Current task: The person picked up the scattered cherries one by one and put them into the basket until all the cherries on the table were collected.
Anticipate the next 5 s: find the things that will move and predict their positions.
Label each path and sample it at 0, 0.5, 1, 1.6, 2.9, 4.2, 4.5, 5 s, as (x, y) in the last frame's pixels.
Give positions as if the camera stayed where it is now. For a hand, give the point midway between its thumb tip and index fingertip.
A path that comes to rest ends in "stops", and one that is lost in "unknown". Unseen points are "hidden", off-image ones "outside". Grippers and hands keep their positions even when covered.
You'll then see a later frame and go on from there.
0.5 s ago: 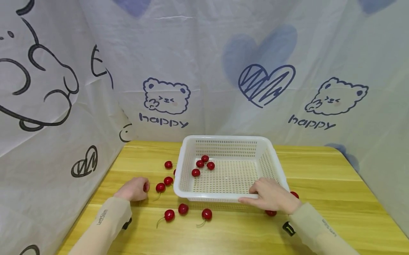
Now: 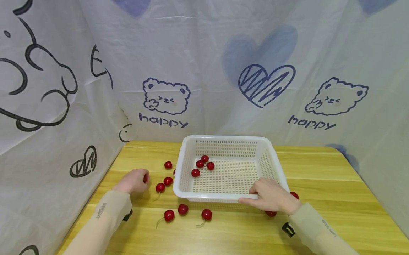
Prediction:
red cherry: (145, 178) (158, 160) (184, 147) (213, 143) (214, 164) (207, 178) stops
left hand: (148, 181) (159, 164) (184, 151) (211, 147) (210, 166) (196, 144) (180, 142) (168, 149)

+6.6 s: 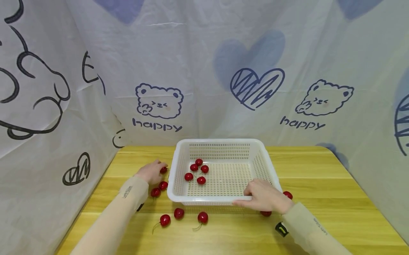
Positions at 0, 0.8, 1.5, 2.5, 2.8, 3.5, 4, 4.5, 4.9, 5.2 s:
red cherry: (164, 170) (151, 177) (154, 177) (144, 176) (145, 171) (159, 151) (183, 143) (206, 145) (211, 154) (211, 161)
left hand: (165, 169) (156, 178) (158, 179) (148, 178) (150, 173) (165, 154) (189, 145) (209, 148) (216, 157) (215, 164)

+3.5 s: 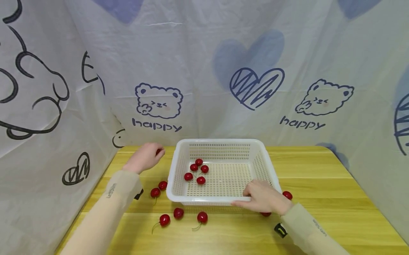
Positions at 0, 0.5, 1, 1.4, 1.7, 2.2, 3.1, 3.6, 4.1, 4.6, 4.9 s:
red cherry: (158, 152) (183, 143) (205, 145) (211, 155) (211, 161) (203, 183) stops
left hand: (164, 154) (189, 145) (209, 148) (216, 157) (214, 164) (214, 163) (198, 153) (177, 156) (176, 164) (174, 160) (174, 161)
right hand: (238, 201) (239, 201) (239, 200) (240, 200) (239, 200) (240, 200) (238, 200) (264, 168) (268, 169) (279, 174) (275, 187)

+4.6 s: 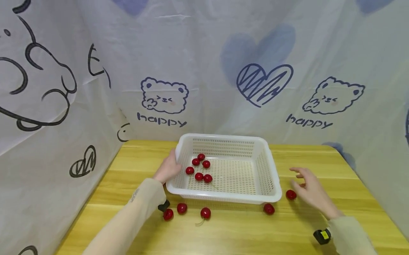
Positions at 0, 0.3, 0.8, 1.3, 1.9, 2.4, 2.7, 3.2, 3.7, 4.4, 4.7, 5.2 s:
red cherry: (291, 194) (291, 194) (291, 194) (293, 196) (298, 196) (298, 185) (296, 170) (263, 149) (234, 140) (217, 148) (210, 154) (202, 163)
right hand: (283, 172) (279, 185) (278, 192) (281, 197) (286, 197) (284, 184) (282, 169) (252, 149) (226, 142) (211, 151) (206, 158) (200, 166)

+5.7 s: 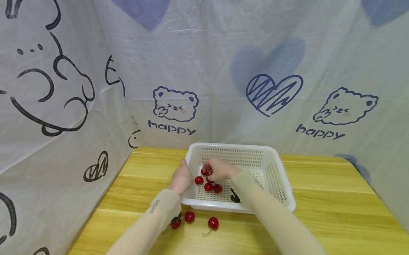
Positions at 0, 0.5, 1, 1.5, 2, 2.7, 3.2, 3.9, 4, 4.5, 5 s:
red cherry: (279, 222) (279, 222) (279, 222) (279, 222) (279, 222) (279, 222) (279, 222) (292, 228) (294, 229) (301, 227) (305, 217)
right hand: (205, 174) (209, 166) (230, 160) (268, 168) (294, 187) (282, 213) (273, 221) (281, 225) (283, 226) (288, 224) (291, 215)

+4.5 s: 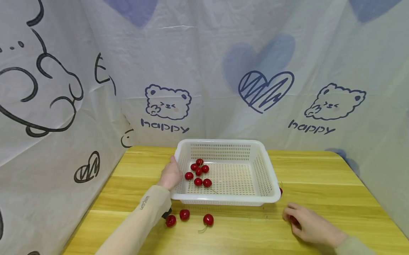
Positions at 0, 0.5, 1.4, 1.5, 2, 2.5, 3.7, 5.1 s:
red cherry: (293, 220) (297, 211) (299, 180) (297, 176) (277, 160) (246, 144) (213, 164) (207, 179)
right hand: (282, 218) (284, 209) (285, 179) (284, 175) (265, 159) (236, 145) (208, 166) (208, 171)

